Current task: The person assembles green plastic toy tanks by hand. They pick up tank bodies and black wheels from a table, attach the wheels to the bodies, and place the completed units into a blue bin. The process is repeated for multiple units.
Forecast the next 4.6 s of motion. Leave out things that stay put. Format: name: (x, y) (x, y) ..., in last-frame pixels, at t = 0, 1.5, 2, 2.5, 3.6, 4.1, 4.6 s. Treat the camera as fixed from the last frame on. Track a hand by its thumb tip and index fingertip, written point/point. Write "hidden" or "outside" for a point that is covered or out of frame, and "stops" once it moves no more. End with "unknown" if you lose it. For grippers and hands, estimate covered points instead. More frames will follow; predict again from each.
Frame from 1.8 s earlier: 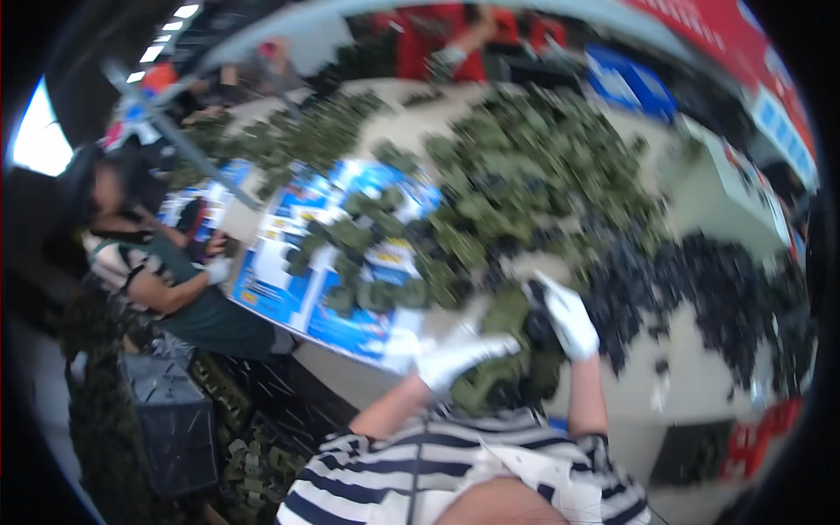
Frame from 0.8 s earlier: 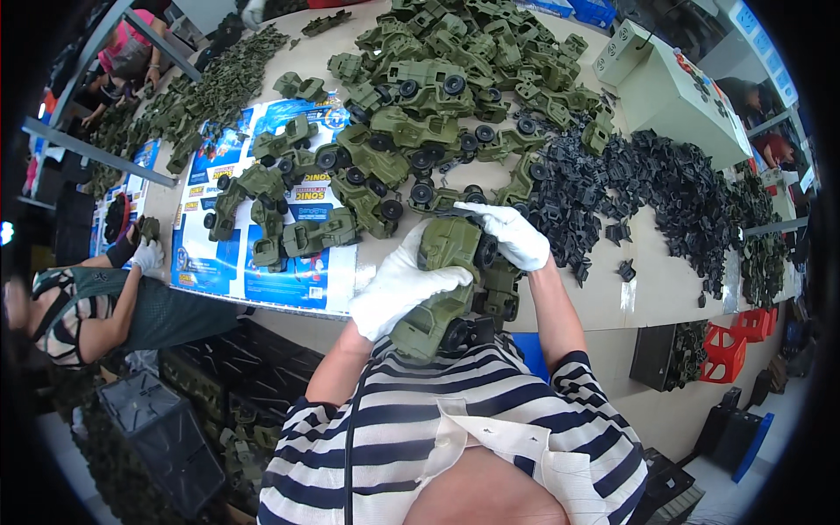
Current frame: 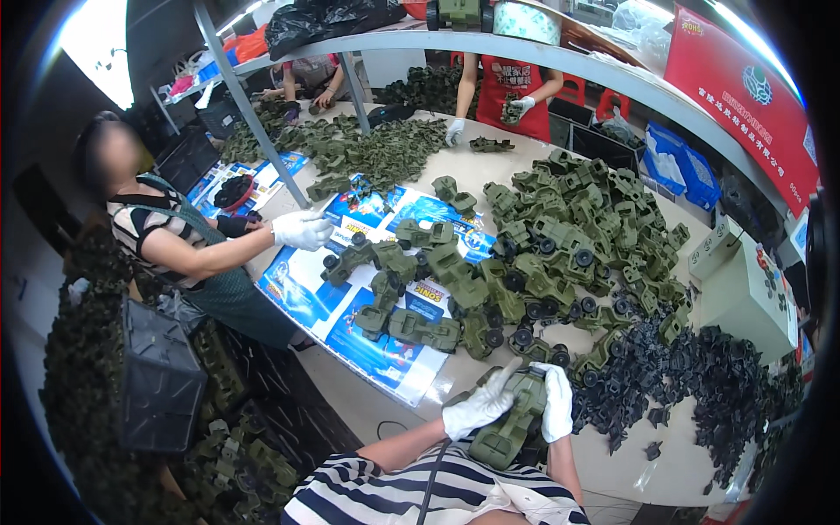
green toy vehicle: (512, 413) (509, 424) (476, 425) (450, 374) (451, 382) (459, 387) (435, 393)
bunch of green toy vehicles: (553, 428) (553, 428) (553, 428) (553, 428) (519, 405) (518, 408) (493, 453)
left hand: (520, 405)/(512, 361) (505, 379)/(512, 364) (443, 426)/(451, 416) (453, 378)/(457, 362) (443, 378)/(451, 378) (452, 389)/(462, 380) (411, 407)/(406, 404)
right hand: (550, 372)/(536, 368) (528, 394)/(544, 378) (497, 397)/(521, 382) (555, 439)/(565, 441) (532, 420)/(532, 424) (512, 433)/(513, 422) (472, 504)/(473, 496)

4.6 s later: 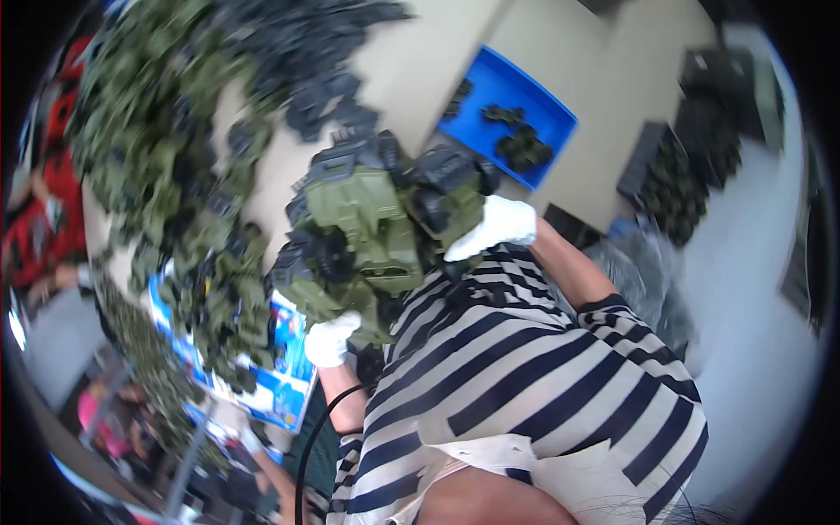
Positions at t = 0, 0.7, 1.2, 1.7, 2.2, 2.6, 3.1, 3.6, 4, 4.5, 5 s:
green toy vehicle: (322, 282) (518, 133) hidden hidden hidden hidden hidden hidden hidden hidden hidden
bunch of green toy vehicles: (387, 210) (551, 141) (518, 127) hidden hidden hidden hidden hidden hidden hidden hidden
green toy vehicle: (237, 173) (237, 173) (237, 173) (237, 173) (237, 173) (273, 206) (306, 221) (285, 234) (285, 234) (285, 234) (303, 225)
black plastic part: hidden hidden hidden hidden hidden hidden hidden (318, 106) (333, 114) (326, 135) (312, 151)
left hand: (342, 310)/(340, 315) (527, 137)/(499, 118) (486, 223)/(471, 211) (357, 258)/(342, 243) (317, 265)/(310, 255) (291, 230)/(286, 220) (310, 203)/(273, 221) (308, 216)/(262, 253) (286, 222)/(268, 221) (328, 152)/(324, 142) (309, 205)/(264, 236)
right hand: (459, 258)/(448, 248) (560, 165)/(556, 159) (504, 201)/(504, 190) (283, 158)/(244, 135) (220, 171)/(225, 148) (275, 211)/(278, 184) (319, 124)/(312, 92) (321, 130)/(310, 78) (332, 131)/(342, 116) (334, 146)/(333, 128) (321, 170)/(315, 156)

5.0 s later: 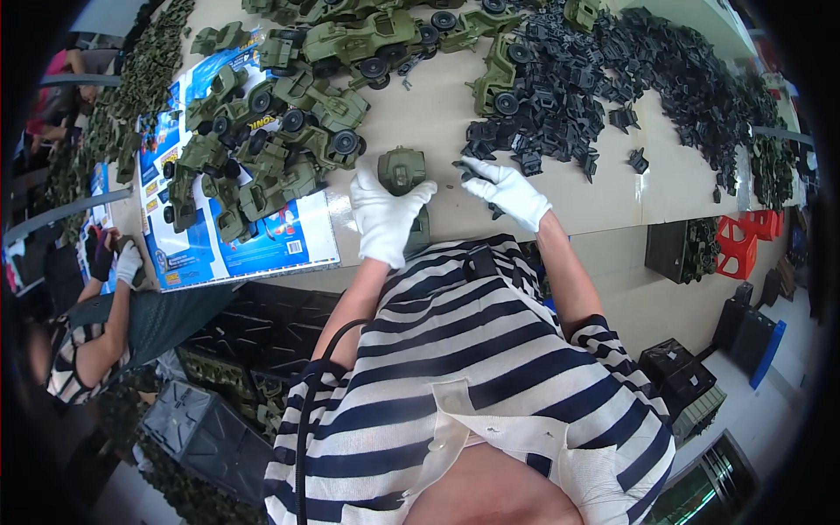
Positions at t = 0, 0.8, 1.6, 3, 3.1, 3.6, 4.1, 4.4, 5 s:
green toy vehicle: (407, 197) (440, 214) (440, 217) (417, 176) (414, 123) stops
green toy vehicle: (331, 121) (331, 121) (331, 121) (331, 121) (331, 121) (325, 165) (351, 190) (368, 205) (376, 205)
black plastic part: (469, 168) (460, 136) (461, 141) hidden hidden hidden hidden hidden hidden
black plastic part: hidden hidden hidden hidden hidden hidden hidden (498, 169) (474, 142)
left hand: (418, 187)/(366, 161) (461, 214)/(437, 161) (465, 216)/(439, 162) (354, 145)/(347, 151) (363, 155)/(328, 148) (349, 205)/(349, 171) (344, 185)/(368, 172) (370, 224)/(374, 179) (387, 223)/(390, 190)
right hand: (463, 188)/(461, 169) (487, 148)/(453, 130) (487, 151)/(454, 136) (435, 126)/(439, 117) (432, 131)/(439, 115) (522, 168)/(522, 162) (504, 190)/(529, 179) (486, 180)/(513, 156) (482, 124)/(476, 115)

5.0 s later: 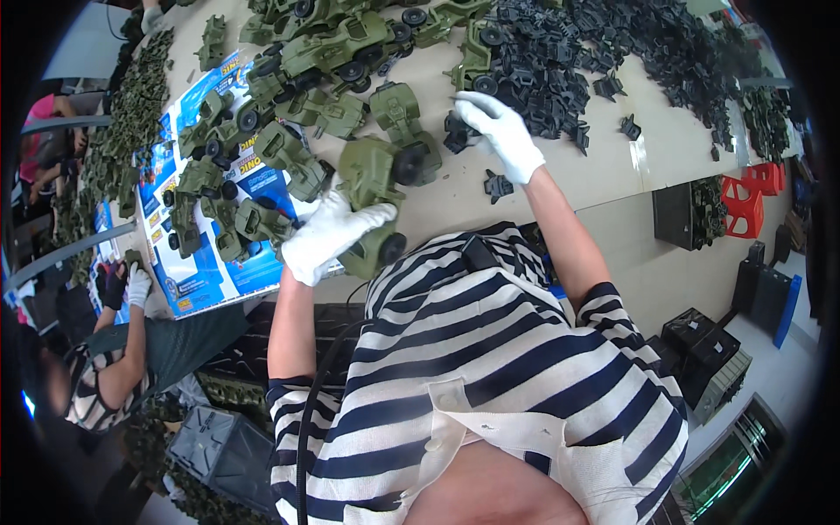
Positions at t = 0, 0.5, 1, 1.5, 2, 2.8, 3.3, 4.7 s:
green toy vehicle: (369, 203) (416, 204) (420, 208) (422, 213) (414, 209) (425, 205) (428, 210) (389, 201)
left hand: (383, 220)/(382, 187) (439, 215)/(427, 188) (443, 217)/(428, 184) (448, 215)/(447, 191) (428, 216)/(428, 193) (367, 173)/(386, 141) (420, 160)/(403, 130) (380, 155)/(377, 146)
right hand: (462, 109)/(457, 102) (474, 135)/(437, 118) (462, 140)/(435, 123) (467, 143)/(440, 126) (448, 154)/(427, 134) (413, 188)/(414, 131) (432, 168)/(423, 130) (391, 149)/(388, 142)

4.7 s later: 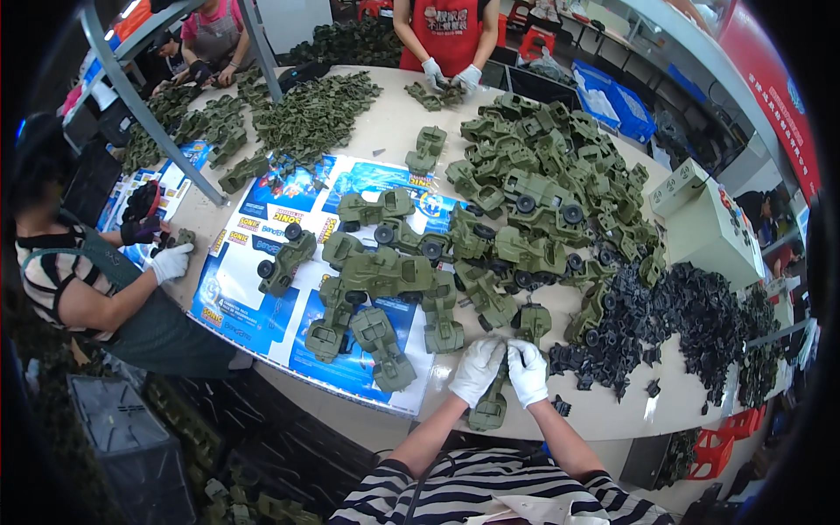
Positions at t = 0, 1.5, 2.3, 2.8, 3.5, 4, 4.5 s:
green toy vehicle: (442, 312) (441, 331) (442, 327) (463, 314) (530, 394) (528, 400) (541, 386)
black plastic part: (560, 406) (560, 403) (559, 409) (553, 420) (574, 343) (570, 349) (574, 336)
left hand: (500, 349)/(498, 340) (417, 337)/(455, 322) (428, 337)/(461, 316) (476, 326)/(479, 313) (538, 395)/(540, 374) (543, 400)/(541, 375) (557, 387)/(524, 348)
right hand: (512, 350)/(512, 344) (544, 407)/(557, 397) (547, 409)/(559, 404) (550, 432)/(559, 405) (575, 345)/(551, 327) (574, 358)/(547, 338) (581, 332)/(549, 331)

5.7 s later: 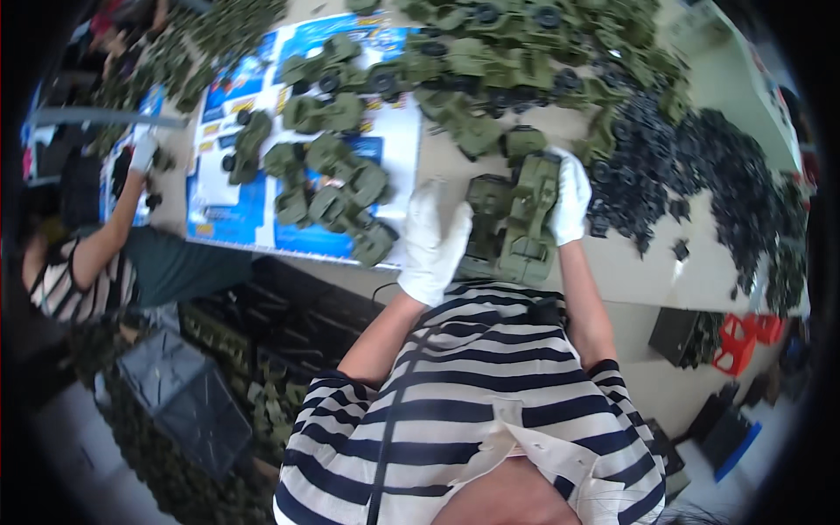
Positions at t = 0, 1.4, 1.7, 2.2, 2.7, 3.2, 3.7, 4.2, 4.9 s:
green toy vehicle: (532, 217) (530, 197) stops
green toy vehicle: (354, 226) (414, 240) (415, 236) (421, 236) (460, 270) (468, 273) (477, 258) (490, 268) (441, 235)
black plastic part: hidden (556, 193) (566, 222) (564, 242) (561, 206) (503, 207) (494, 192) (502, 203) hidden
left hand: (460, 211)/(434, 181) (428, 244)/(408, 193) (435, 246)/(413, 192) (440, 242)/(426, 195) (475, 276)/(460, 204) (493, 273)/(483, 217) (501, 259)/(482, 202) (503, 269)/(489, 183) (426, 190)/(422, 174)
right hand: (559, 161)/(551, 152) (570, 183)/(575, 189) (581, 225)/(583, 227) (559, 264)/(570, 240) (566, 222)/(561, 193) (523, 217)/(501, 199) (531, 197)/(505, 189) (528, 201)/(502, 193) (443, 175)/(444, 167)

